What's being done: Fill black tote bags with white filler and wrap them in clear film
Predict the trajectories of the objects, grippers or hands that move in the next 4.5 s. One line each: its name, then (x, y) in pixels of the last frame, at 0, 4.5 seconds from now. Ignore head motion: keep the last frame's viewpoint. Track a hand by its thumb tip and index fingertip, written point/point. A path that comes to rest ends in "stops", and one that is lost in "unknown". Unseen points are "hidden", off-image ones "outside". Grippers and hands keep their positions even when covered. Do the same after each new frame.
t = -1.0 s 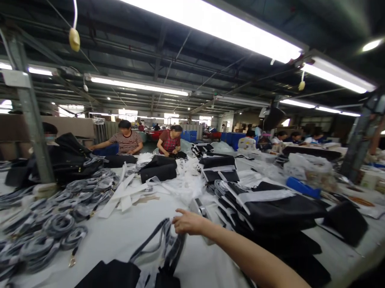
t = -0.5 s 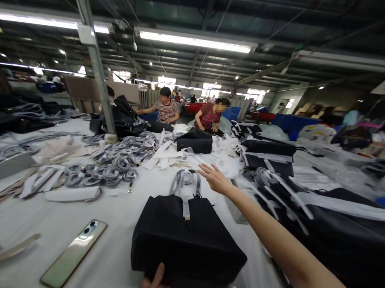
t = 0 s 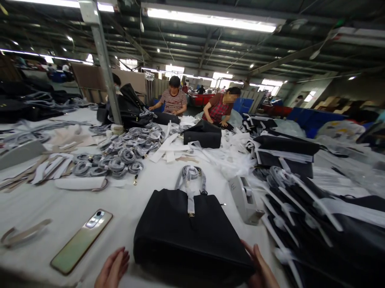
black tote bag: (189, 234) (198, 231)
left hand: (124, 254)/(124, 247) (225, 224)/(213, 230)
right hand: (255, 242)/(240, 237) (243, 240)/(226, 233)

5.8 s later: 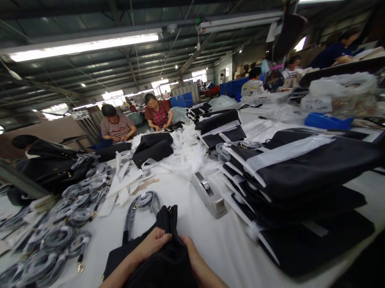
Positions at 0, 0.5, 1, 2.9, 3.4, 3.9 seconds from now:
black tote bag: (153, 260) (161, 273) (149, 268) (148, 248) (147, 262) (117, 287)
left hand: (174, 232)/(161, 243) (176, 243)/(168, 257) (179, 242)/(171, 256) (181, 206)/(183, 213) (155, 204)/(155, 202) outside
right hand: (171, 235)/(172, 245) (195, 243)/(197, 249) (185, 227)/(173, 229) unknown

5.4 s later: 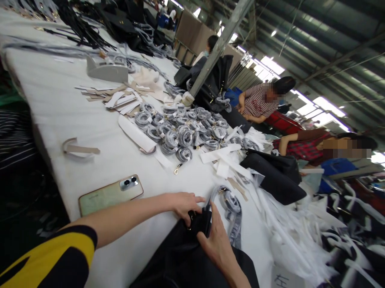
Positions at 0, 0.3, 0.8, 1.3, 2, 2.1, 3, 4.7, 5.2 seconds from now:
black tote bag: (192, 264) (194, 259) (196, 254) (199, 266) outside outside (199, 276) hidden hidden
left hand: (189, 228)/(200, 218) (196, 231)/(202, 221) (200, 224)/(207, 217) (198, 210)/(196, 211) (182, 274)/(182, 249) (182, 287)/(186, 265) (197, 258)/(182, 248) unknown
right hand: (202, 230)/(206, 204) (208, 218)/(206, 215) (209, 213)/(206, 209) (206, 205)/(204, 199) outside outside outside unknown

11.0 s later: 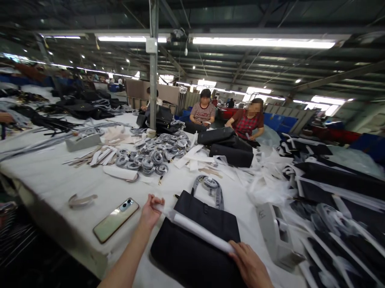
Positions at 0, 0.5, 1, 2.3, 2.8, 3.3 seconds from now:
black tote bag: (197, 240) (197, 240) (196, 239) (202, 245) (198, 248) (199, 250)
white filler strip with film: (202, 232) (218, 224) (208, 220) hidden hidden hidden
right hand: (231, 253)/(228, 243) (237, 246)/(234, 240) (228, 240)/(223, 232) (222, 241)/(223, 250) (246, 263)/(256, 283) (259, 262)/(267, 281)

